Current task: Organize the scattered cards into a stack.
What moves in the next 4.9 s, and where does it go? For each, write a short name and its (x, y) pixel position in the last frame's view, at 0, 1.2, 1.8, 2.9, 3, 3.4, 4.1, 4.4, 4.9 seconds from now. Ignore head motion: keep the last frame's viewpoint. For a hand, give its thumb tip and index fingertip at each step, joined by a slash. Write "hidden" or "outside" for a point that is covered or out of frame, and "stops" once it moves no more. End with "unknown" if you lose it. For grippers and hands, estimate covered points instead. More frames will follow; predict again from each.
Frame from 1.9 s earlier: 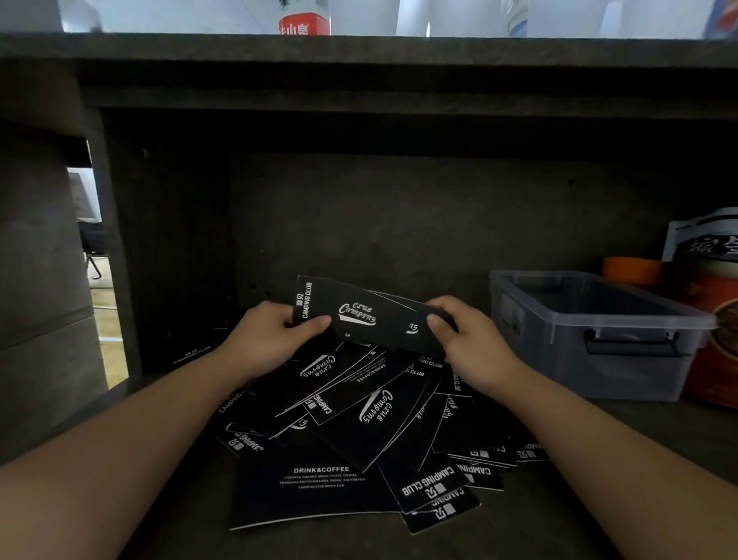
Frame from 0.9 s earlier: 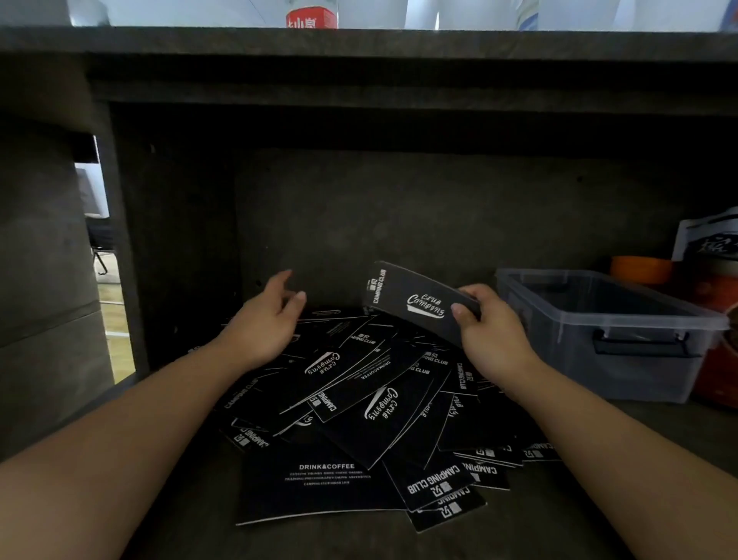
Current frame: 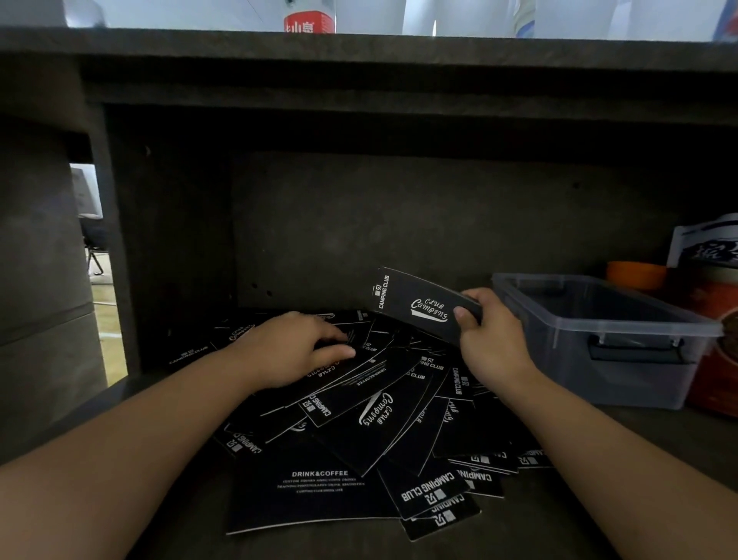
stack of black cards: (426, 306) (423, 308) (409, 324) (415, 322) (415, 321) (414, 321) (415, 321) (420, 312) (393, 324)
black printed card: (322, 364) (313, 241) (367, 319) (415, 323) (415, 323) (414, 322) (415, 322) (420, 312) hidden
black printed card: hidden (321, 368) (321, 368) (318, 353) (318, 353) (305, 321) (315, 274) (337, 293) (358, 330)
left hand: (355, 352)/(350, 338) (292, 282)/(294, 282) (324, 321)/(309, 329) (334, 343)/(342, 326) (333, 344)/(341, 331) (291, 302)/(308, 300) (302, 289)/(317, 282) (315, 302)/(319, 244) (347, 329)/(320, 264)
right hand: (460, 306)/(455, 295) (459, 306)/(453, 296) (435, 315)/(425, 316) (442, 322)/(438, 309) (442, 322)/(438, 309) (442, 322)/(437, 311) (442, 321)/(437, 310) (447, 312)/(441, 298) (417, 324)/(411, 312)

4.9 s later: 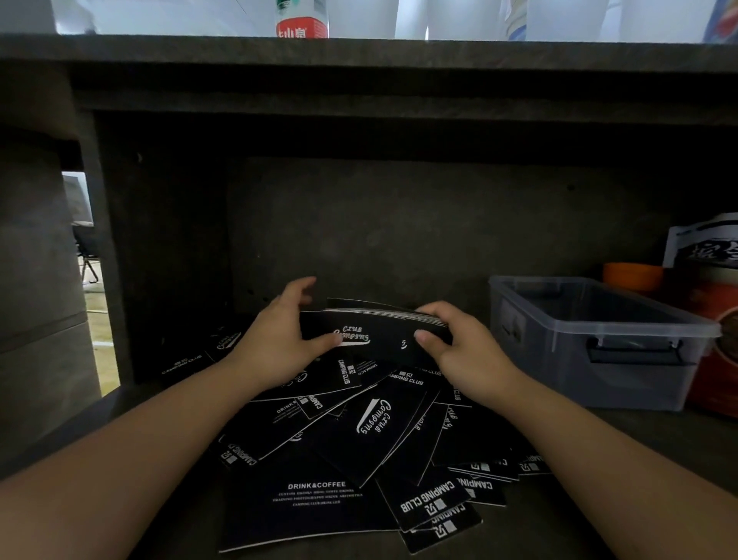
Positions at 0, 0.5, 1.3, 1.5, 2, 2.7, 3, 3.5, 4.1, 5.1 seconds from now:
stack of black cards: (389, 329) (384, 342) (405, 321) (403, 323) (404, 325) (387, 331) (383, 337) (405, 315) stops
black printed card: (354, 336) (384, 342) (405, 322) (403, 324) (404, 326) hidden hidden hidden hidden hidden
black printed card: hidden hidden (310, 328) (300, 323) (286, 274) (347, 333) (380, 340) (405, 317) stops
black printed card: hidden hidden hidden hidden hidden hidden hidden hidden (302, 340) (303, 286)
left hand: (343, 335)/(314, 270) (357, 349)/(354, 297) (309, 321)/(297, 341) (284, 325)/(304, 325) (270, 285)/(291, 276) (330, 330)/(325, 285) (369, 353)/(338, 275) (273, 324)/(232, 325) (311, 345)/(289, 305) (255, 285)/(266, 276)
right hand: (414, 328)/(407, 316) (406, 336)/(404, 326) (430, 320)/(430, 315) (429, 321)/(429, 316) (430, 322)/(429, 316) (406, 329)/(406, 321) (399, 335)/(402, 319) (428, 313)/(425, 309) stops

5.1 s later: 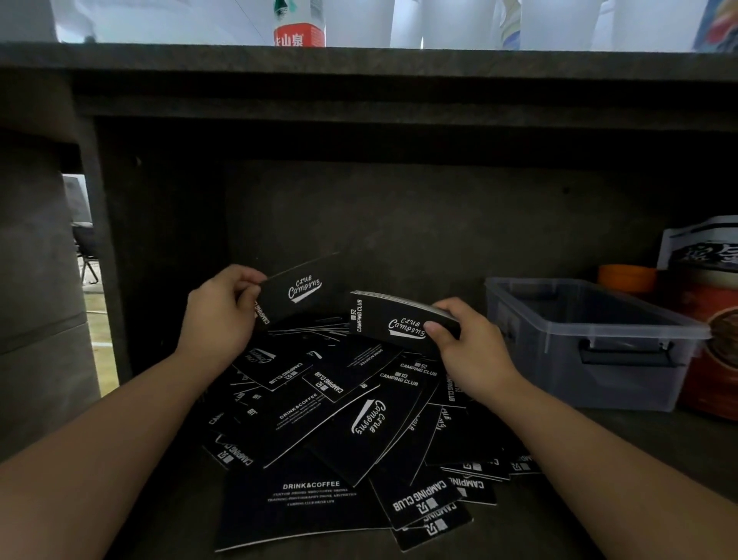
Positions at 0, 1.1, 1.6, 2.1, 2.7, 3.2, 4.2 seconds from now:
stack of black cards: (402, 322) (388, 335) (392, 332) (397, 329) stops
black printed card: (301, 289) (383, 338) (392, 333) (397, 331) stops
black printed card: hidden hidden (262, 358) (258, 357) (250, 354) (245, 314) (310, 290)
left hand: (253, 287)/(264, 279) (332, 329)/(329, 296) (272, 330)/(227, 329) (262, 329)/(224, 341) (262, 328)/(240, 337) (236, 259)/(227, 251) (301, 311)/(305, 303)
right hand: (426, 319)/(424, 314) (410, 328)/(412, 315) (419, 324)/(417, 316) (425, 319)/(424, 311) stops

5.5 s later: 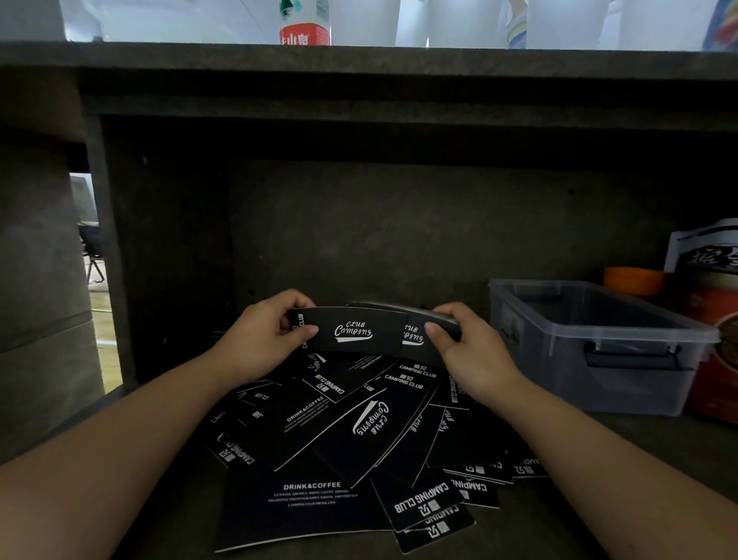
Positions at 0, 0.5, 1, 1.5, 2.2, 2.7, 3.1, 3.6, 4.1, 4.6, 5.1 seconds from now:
stack of black cards: (409, 330) (410, 332) (413, 311) (407, 329) (408, 330) (408, 329) (407, 331) (407, 329) (402, 330) (402, 350) (396, 350)
black printed card: (351, 330) (359, 329) (413, 313) (407, 331) (408, 331) (408, 330) (407, 332) (407, 330) (402, 330) hidden hidden
black printed card: hidden hidden hidden hidden (301, 322) (297, 299) (303, 293) (293, 315) (349, 300) (366, 321) (361, 327)
left hand: (315, 329)/(318, 317) (308, 324)/(310, 300) (270, 313)/(260, 294) (295, 337)/(273, 331) (307, 334)/(282, 291) (274, 319)/(249, 296) (261, 287)/(266, 276) (284, 320)/(283, 319) (317, 313)/(342, 290) (348, 354)/(359, 285) (333, 321)/(329, 322)
right hand: (428, 319)/(428, 313) (421, 312)/(423, 311) (443, 309)/(442, 302) (436, 324)/(436, 320) (434, 325)/(432, 320) (436, 324)/(434, 320) (436, 325)/(435, 319) (436, 324)/(434, 318) (432, 316)/(428, 317) (428, 315)/(414, 325) (407, 328)/(406, 325)

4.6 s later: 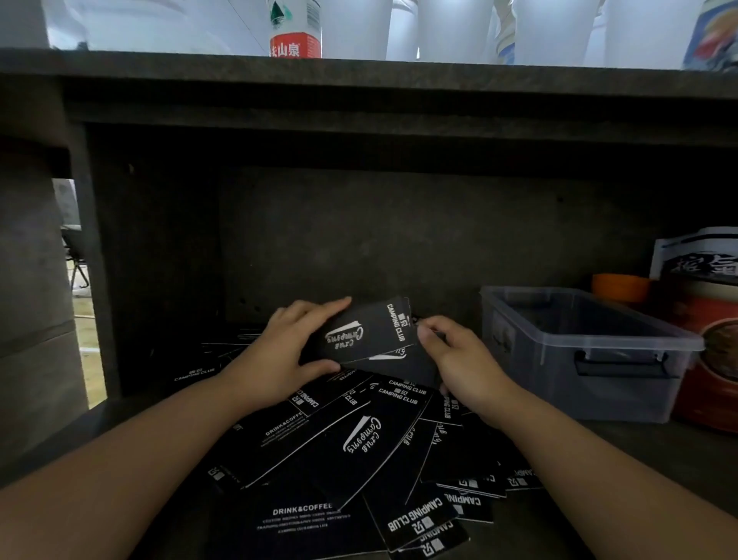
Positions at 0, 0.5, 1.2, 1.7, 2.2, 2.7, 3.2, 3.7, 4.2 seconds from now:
stack of black cards: (394, 360) (388, 360) (372, 347) (381, 347) (365, 348) (369, 347) (424, 308) (417, 318) (396, 320)
black printed card: (359, 331) (354, 337) (340, 294) (362, 358) (363, 350) (369, 349) (424, 308) (417, 318) (396, 320)
left hand: (340, 364)/(351, 295) (325, 331)/(321, 333) (309, 296)/(310, 282) (337, 352)/(326, 325) (347, 354)/(321, 282) (335, 331)/(325, 294) (348, 408)/(339, 323) (327, 347)/(343, 333) (321, 327)/(311, 328)
right hand: (420, 324)/(407, 335) (399, 338)/(398, 335) (404, 351)/(401, 326) (402, 367)/(394, 321) (395, 362)/(384, 318) (400, 337)/(395, 314) (460, 316)/(456, 300) (455, 324)/(450, 309) (432, 322)/(424, 309)

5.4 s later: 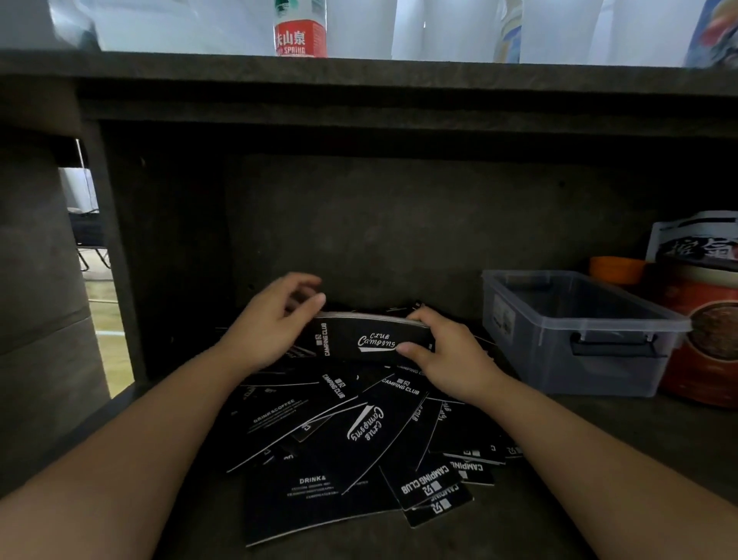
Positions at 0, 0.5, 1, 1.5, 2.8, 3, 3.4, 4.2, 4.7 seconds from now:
stack of black cards: (375, 338) (379, 335) (383, 334) (377, 333) (391, 327) (392, 327) (389, 329) stops
black printed card: hidden (236, 377) (288, 286) (376, 332) (392, 323) (393, 324) (389, 328) (390, 337) hidden
black printed card: hidden hidden hidden hidden (310, 308) (310, 288) (331, 294) (357, 312) (387, 334)
left hand: (324, 301)/(326, 285) (254, 401)/(254, 356) (246, 284)/(249, 288) (324, 321)/(315, 341) (301, 339)/(307, 319) (295, 328)/(298, 306) (303, 324)/(309, 311) (310, 323)/(321, 306) (331, 348)/(329, 295)
right hand: (397, 343)/(398, 328) (402, 340)/(407, 319) (408, 336)/(411, 315) (400, 333)/(405, 316) (417, 327)/(413, 314) (417, 328)/(413, 313) (412, 332)/(410, 313) (397, 357)/(406, 310) (409, 330)/(407, 310)

